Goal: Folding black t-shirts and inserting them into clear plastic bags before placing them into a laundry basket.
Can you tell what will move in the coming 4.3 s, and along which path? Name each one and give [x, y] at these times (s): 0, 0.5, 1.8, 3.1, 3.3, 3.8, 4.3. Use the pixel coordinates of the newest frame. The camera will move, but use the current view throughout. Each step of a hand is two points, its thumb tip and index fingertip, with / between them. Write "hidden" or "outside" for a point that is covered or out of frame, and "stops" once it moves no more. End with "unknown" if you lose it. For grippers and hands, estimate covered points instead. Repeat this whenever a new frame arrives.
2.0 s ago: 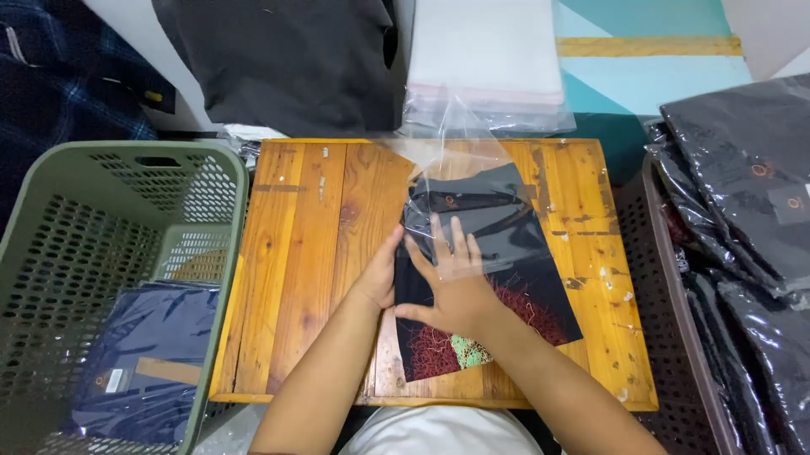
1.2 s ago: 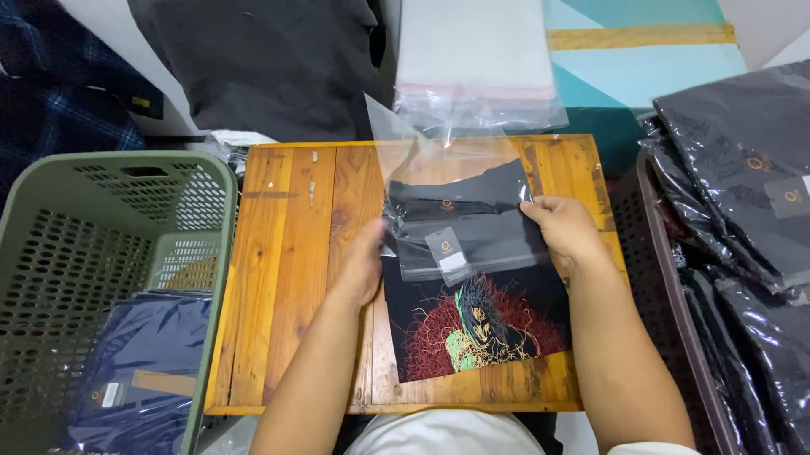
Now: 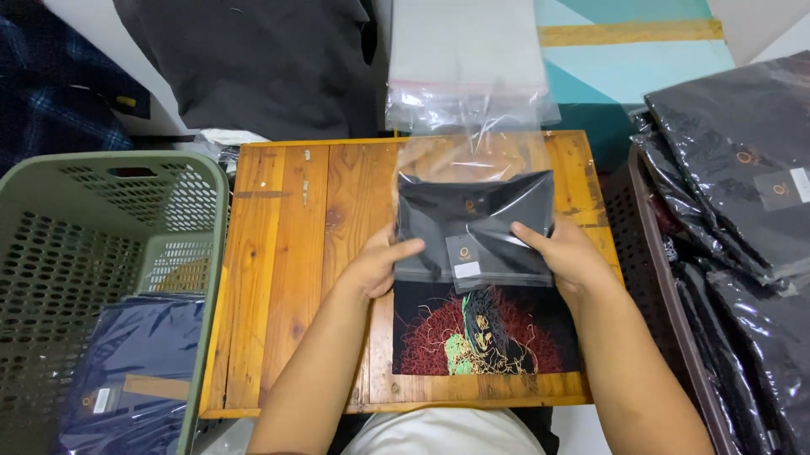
folded black printed t-shirt: [478, 269] [479, 278] [443, 309] [447, 275] [438, 234] [433, 219] [431, 223]
clear plastic bag: [473, 205] [475, 207] [443, 241] [445, 233] [437, 204] [432, 192] [429, 194]
left hand: [420, 245]/[419, 217] [408, 287]/[385, 211] [377, 278]/[382, 271] [362, 288]/[362, 281] [367, 251]/[368, 241] [368, 266]/[357, 238] [359, 266]/[347, 253]
right hand: [510, 226]/[525, 218] [521, 240]/[560, 217] [509, 279]/[519, 259] [510, 281]/[534, 258] [496, 243]/[522, 220] [490, 251]/[527, 208] [502, 291]/[545, 247]

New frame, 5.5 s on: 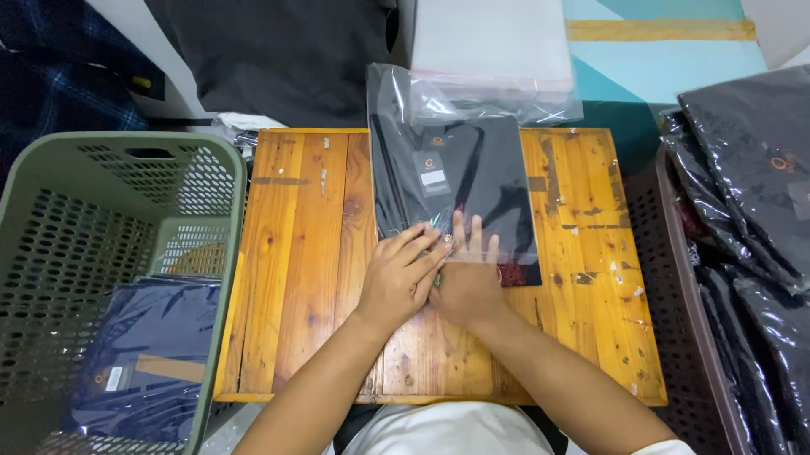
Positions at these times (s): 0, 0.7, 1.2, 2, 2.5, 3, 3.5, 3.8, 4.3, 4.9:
folded black printed t-shirt: [453, 205] [450, 204] [452, 198] [444, 204] [440, 215] [430, 227] [449, 235] [453, 240] [442, 237] [436, 224]
clear plastic bag: [451, 174] [449, 177] [448, 173] [442, 181] [435, 191] [427, 205] [441, 209] [443, 212] [436, 215] [431, 207]
left hand: [442, 261]/[450, 251] [395, 202]/[390, 201] [399, 186]/[381, 191] [399, 217]/[384, 195] [362, 226]/[388, 221] [376, 216]/[428, 208] [403, 252]/[428, 240] [394, 254]/[423, 243] [358, 281]/[394, 272] [341, 288]/[387, 282]
right hand: [425, 279]/[431, 231] [420, 298]/[422, 241] [447, 244]/[443, 235] [423, 302]/[427, 225] [456, 253]/[464, 207] [424, 235]/[426, 194] [437, 240]/[458, 192] [454, 230]/[450, 186] [407, 227]/[406, 204] [399, 212]/[400, 183]

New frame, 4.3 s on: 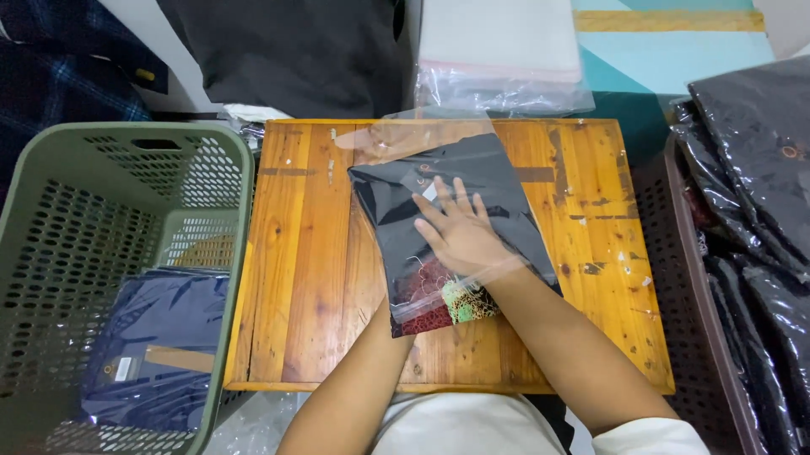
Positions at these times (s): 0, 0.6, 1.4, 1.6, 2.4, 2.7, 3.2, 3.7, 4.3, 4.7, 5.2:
folded black printed t-shirt: [449, 231] [443, 218] [444, 216] [443, 216] [443, 217] [437, 206] [429, 194] [431, 194] [435, 196] [433, 199] [433, 205]
clear plastic bag: [443, 209] [438, 201] [440, 206] [439, 206] [441, 208] [435, 206] [429, 199] [432, 200] [438, 209] [437, 215] [437, 219]
left hand: [365, 275]/[400, 267] [348, 282]/[394, 277] [367, 245]/[432, 244] [370, 235]/[442, 234] [370, 241]/[434, 245] [370, 241]/[437, 243] [371, 238]/[462, 247] [374, 240]/[461, 247] [366, 257]/[399, 275] [370, 268]/[379, 277] [362, 270]/[344, 257]
right hand: [416, 220]/[414, 198] [407, 205]/[408, 177] [430, 303]/[421, 261] [450, 277]/[444, 242] [454, 297]/[436, 266] [439, 305]/[426, 245] [444, 271]/[416, 230] [456, 298]/[421, 237] [426, 298]/[441, 255] [415, 285]/[405, 263] [393, 355]/[388, 296]

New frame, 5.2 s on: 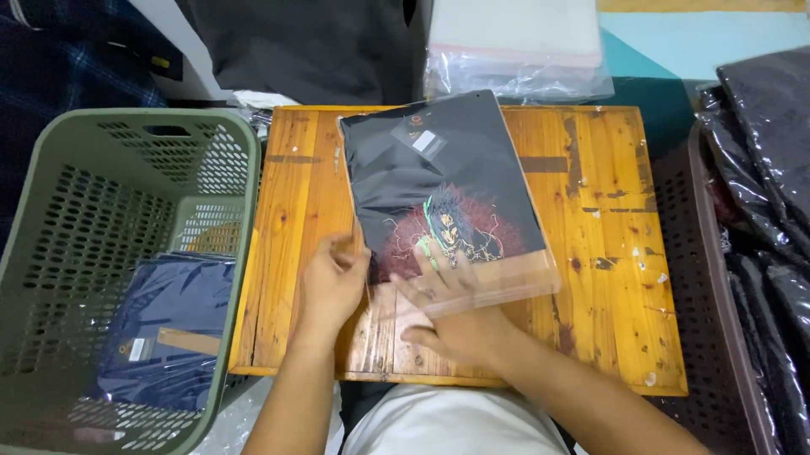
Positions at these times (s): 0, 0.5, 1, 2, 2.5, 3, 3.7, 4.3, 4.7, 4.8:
folded black printed t-shirt: [440, 187] [436, 189] [442, 235] [445, 261] [448, 256] [459, 226] [493, 169] [465, 222] stops
clear plastic bag: [444, 202] [437, 202] [457, 240] [459, 255] [463, 250] [475, 220] [500, 187] [464, 245] stops
left hand: [368, 252]/[350, 239] [433, 274]/[411, 215] [423, 238]/[417, 210] [479, 163]/[466, 147] [481, 156]/[479, 156] [477, 111]/[484, 110] [353, 189]/[382, 162] [362, 323]/[385, 308] [399, 326]/[406, 305] [404, 343]/[406, 303]
right hand: [396, 337]/[392, 279] [472, 239]/[481, 194] [509, 240]/[502, 200] [578, 290]/[623, 266] [580, 285]/[615, 264] [575, 271]/[575, 268] [559, 199]/[587, 142] [552, 317]/[567, 289] [539, 318]/[559, 293] [541, 319]/[560, 298]

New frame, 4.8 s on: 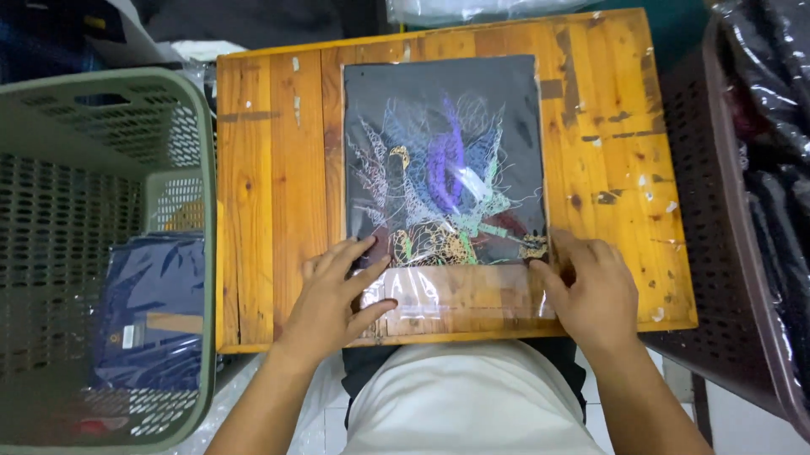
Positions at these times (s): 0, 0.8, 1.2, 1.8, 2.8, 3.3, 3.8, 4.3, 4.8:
left hand: [392, 303]/[390, 262] [340, 318]/[324, 280] [342, 317]/[326, 282] [341, 312]/[327, 291] [356, 309]/[337, 302] [357, 306]/[348, 294] [350, 306]/[353, 292] [361, 298]/[359, 287] [387, 326]/[388, 298]
right hand: [538, 263]/[558, 238] [360, 313]/[359, 303] [352, 307]/[351, 299] [358, 307]/[354, 298] [360, 307]/[359, 306] [370, 305]/[369, 299] [370, 316]/[374, 311] [369, 343]/[379, 344] [454, 322]/[456, 328]

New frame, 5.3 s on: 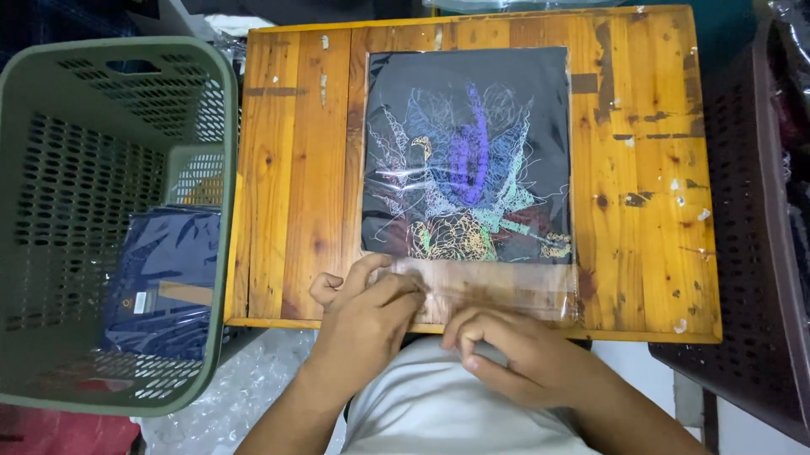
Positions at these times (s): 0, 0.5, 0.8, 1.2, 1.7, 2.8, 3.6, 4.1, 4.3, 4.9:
clear plastic bag: [467, 183] [470, 181] [474, 180] [484, 175] [481, 174] [454, 176] stops
thin adhesive backing strip: [428, 301] [469, 319] [495, 380] [448, 420] hidden hidden hidden hidden hidden hidden
left hand: [416, 299]/[420, 302] [467, 341]/[486, 329] [503, 380]/[508, 377] [506, 401]/[514, 386] [451, 365]/[452, 361] [341, 390]/[342, 394] [345, 292]/[351, 284] [355, 298]/[361, 285] [347, 293]/[353, 290] [343, 302]/[363, 274]
right hand: [468, 355]/[472, 361] [496, 419]/[498, 422] [494, 375]/[482, 312] [544, 373]/[531, 365] [569, 364]/[554, 334] [575, 274]/[570, 262] [570, 291]/[565, 287] [568, 289]/[567, 284] [567, 292]/[553, 276] [572, 292]/[562, 283]

